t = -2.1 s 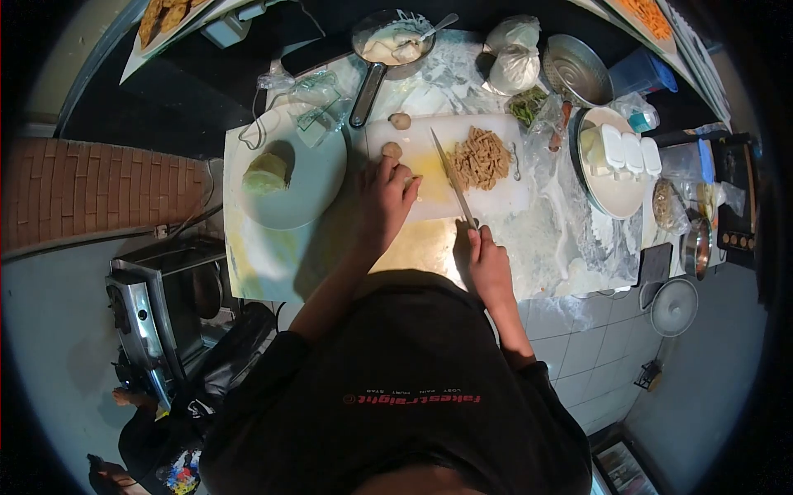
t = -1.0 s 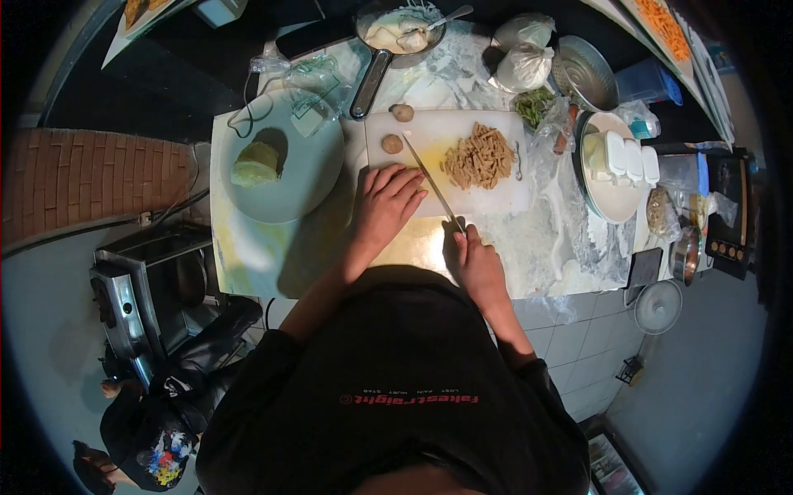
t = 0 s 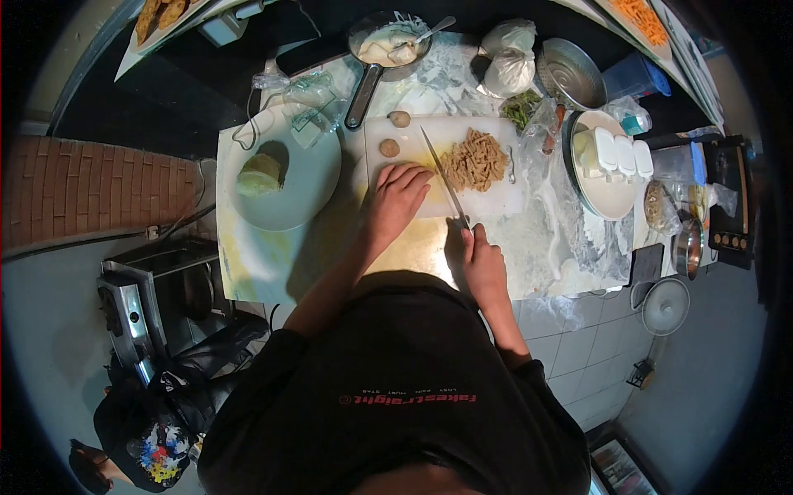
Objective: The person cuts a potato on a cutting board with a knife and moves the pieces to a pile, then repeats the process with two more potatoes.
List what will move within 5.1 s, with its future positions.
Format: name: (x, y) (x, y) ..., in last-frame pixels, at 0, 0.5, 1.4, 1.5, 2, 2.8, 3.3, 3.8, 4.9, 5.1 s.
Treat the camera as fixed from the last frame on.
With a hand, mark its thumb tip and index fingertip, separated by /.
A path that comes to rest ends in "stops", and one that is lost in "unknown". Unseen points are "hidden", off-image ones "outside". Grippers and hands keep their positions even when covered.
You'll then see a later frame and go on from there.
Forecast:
kitchen knife: (447, 186) (449, 191) (440, 211) (441, 210) (440, 206) (433, 202) (433, 203) (429, 195) (432, 202) (432, 203)
small brown potato: (425, 177) (390, 180) (407, 193) (408, 192) (417, 185) stops
left hand: (428, 190)/(429, 173) (387, 192)/(387, 178) (409, 200)/(405, 190) (410, 199)/(407, 188) (417, 194)/(414, 182) stops
right hand: (464, 232)/(474, 234) (466, 236)/(471, 233) (460, 254)/(463, 257) (462, 254)/(465, 257) (456, 252)/(459, 253) (449, 250)/(459, 254) (447, 250)/(455, 251) (444, 237)/(453, 236) (450, 249)/(459, 253) (448, 249)/(458, 253)

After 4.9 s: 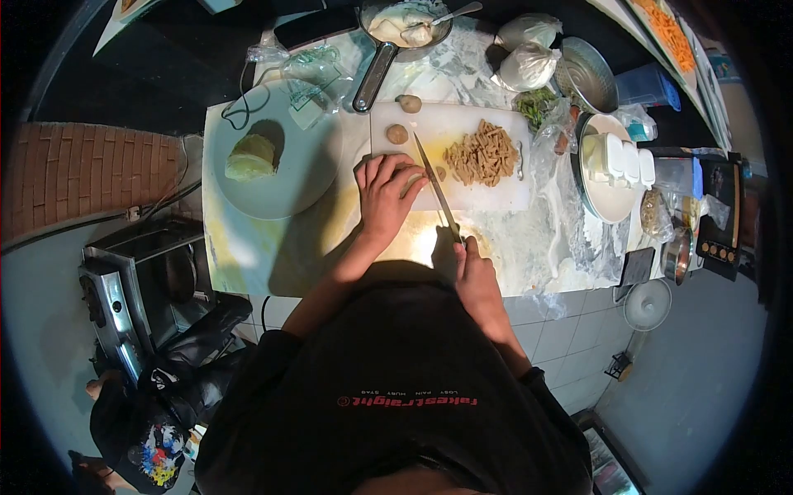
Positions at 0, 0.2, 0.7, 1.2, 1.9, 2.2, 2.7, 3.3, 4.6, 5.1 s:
kitchen knife: (440, 196) (440, 196) (436, 197) (438, 190) (440, 196) (438, 195) (436, 193) (438, 190) (459, 207) (458, 204)
left hand: (425, 183)/(422, 174) (424, 183)/(421, 174) (422, 181)/(421, 173) (423, 178)/(421, 171) (423, 181)/(420, 172) (423, 181)/(420, 172) (422, 180)/(421, 173) (424, 180)/(421, 172) (435, 177)/(433, 166) (432, 174)/(433, 162)
right hand: (457, 246)/(464, 250) (455, 245)/(463, 249) (448, 245)/(458, 247) (452, 231)/(453, 231) (455, 247)/(463, 252) (455, 246)/(462, 249) (450, 244)/(459, 249) (454, 232)/(455, 237) (472, 255)/(474, 259) (475, 252)/(477, 255)

